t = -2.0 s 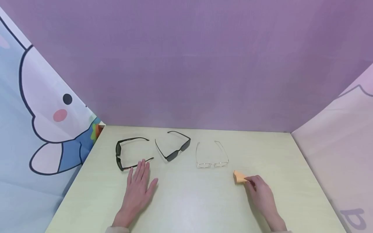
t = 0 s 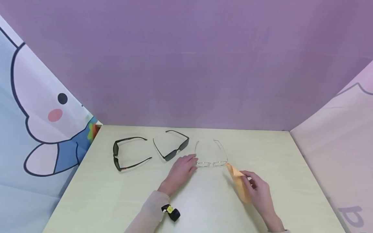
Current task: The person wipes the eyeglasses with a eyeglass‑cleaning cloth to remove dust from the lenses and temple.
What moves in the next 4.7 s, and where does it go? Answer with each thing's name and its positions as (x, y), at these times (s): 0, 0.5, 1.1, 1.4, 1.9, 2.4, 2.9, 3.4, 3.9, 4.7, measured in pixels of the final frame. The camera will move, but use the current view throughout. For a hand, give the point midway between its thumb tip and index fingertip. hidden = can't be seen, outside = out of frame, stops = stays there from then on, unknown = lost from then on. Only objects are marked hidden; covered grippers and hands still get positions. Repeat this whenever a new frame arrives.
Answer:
thin wire-frame clear eyeglasses: (211, 163) (211, 163) (213, 164) (219, 162) stops
orange cleaning cloth: (239, 181) (239, 181) (239, 181) (238, 179) (236, 174) (223, 166) (209, 169) (207, 168) (206, 170) (215, 160)
left hand: (196, 164) (198, 164) (199, 167) (205, 168) (206, 171) (208, 176) stops
right hand: (240, 176) (241, 176) (241, 176) (241, 174) (240, 171) (225, 169) (212, 175) (210, 175) (209, 176) (214, 169)

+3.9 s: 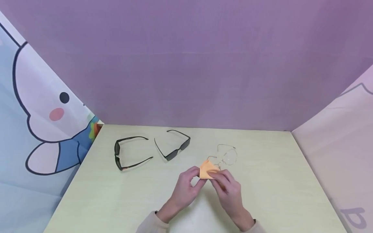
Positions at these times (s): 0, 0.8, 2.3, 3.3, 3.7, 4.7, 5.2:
orange cleaning cloth: (207, 170) (216, 161) (206, 171) (219, 159) (230, 154) stops
right hand: (210, 176) (215, 169) (208, 178) (223, 163) (230, 160) stops

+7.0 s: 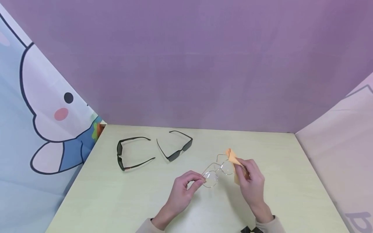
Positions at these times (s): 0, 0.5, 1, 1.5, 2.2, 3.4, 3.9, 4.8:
thin wire-frame clear eyeglasses: (219, 170) (219, 170) (219, 171) (220, 173) (223, 168) (227, 163) stops
orange cleaning cloth: (233, 159) (231, 161) (225, 166) (226, 168) (212, 171) (208, 166) (210, 164) (207, 166)
right hand: (234, 164) (233, 166) (227, 171) (228, 170) (215, 176) (210, 173) (212, 171) (209, 173)

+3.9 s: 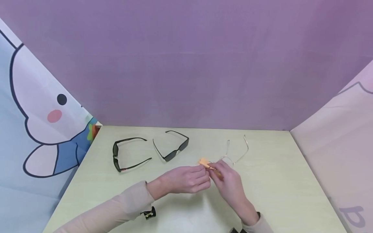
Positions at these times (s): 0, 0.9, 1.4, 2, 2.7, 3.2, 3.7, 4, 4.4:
thin wire-frame clear eyeglasses: (223, 159) (221, 160) (221, 161) (222, 162) (222, 161) (218, 170) stops
orange cleaning cloth: (206, 164) (203, 166) (202, 167) (204, 167) (206, 167) (220, 164) (223, 168) stops
left hand: (204, 178) (203, 179) (203, 180) (203, 181) stops
right hand: (208, 170) (205, 173) (205, 174) (207, 173) (208, 174) (220, 167) (223, 172) stops

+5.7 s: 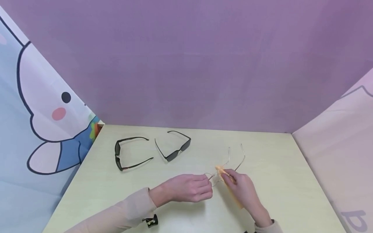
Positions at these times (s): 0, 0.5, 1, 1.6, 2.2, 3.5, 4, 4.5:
thin wire-frame clear eyeglasses: (218, 177) (218, 175) (219, 176) (219, 176) (215, 170) (228, 167) (227, 173) (226, 173)
orange cleaning cloth: (224, 177) (225, 174) (225, 175) (225, 177) (231, 178) (208, 181) (208, 187) (209, 192)
left hand: (206, 188) (206, 186) (206, 187) (207, 188) (202, 177) (205, 172) (205, 175) (204, 176)
right hand: (221, 174) (223, 173) (223, 173) (221, 174) (229, 172) (208, 171) (206, 177) (207, 181)

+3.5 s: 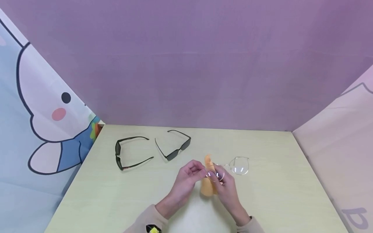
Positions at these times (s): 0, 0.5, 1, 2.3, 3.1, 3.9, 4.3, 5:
thin wire-frame clear eyeglasses: (228, 166) (227, 172) (226, 172) (220, 164) (205, 152) (203, 151) (203, 149) (199, 147)
orange cleaning cloth: (208, 180) (208, 186) (208, 191) (207, 187) (207, 184) (204, 185) (206, 183) (206, 181)
left hand: (205, 171) (205, 174) (204, 175) (200, 171) (196, 170) (193, 169) (193, 168) (189, 165)
right hand: (208, 170) (205, 176) (206, 180) (204, 181) (203, 181) (201, 183) (203, 183) (204, 184)

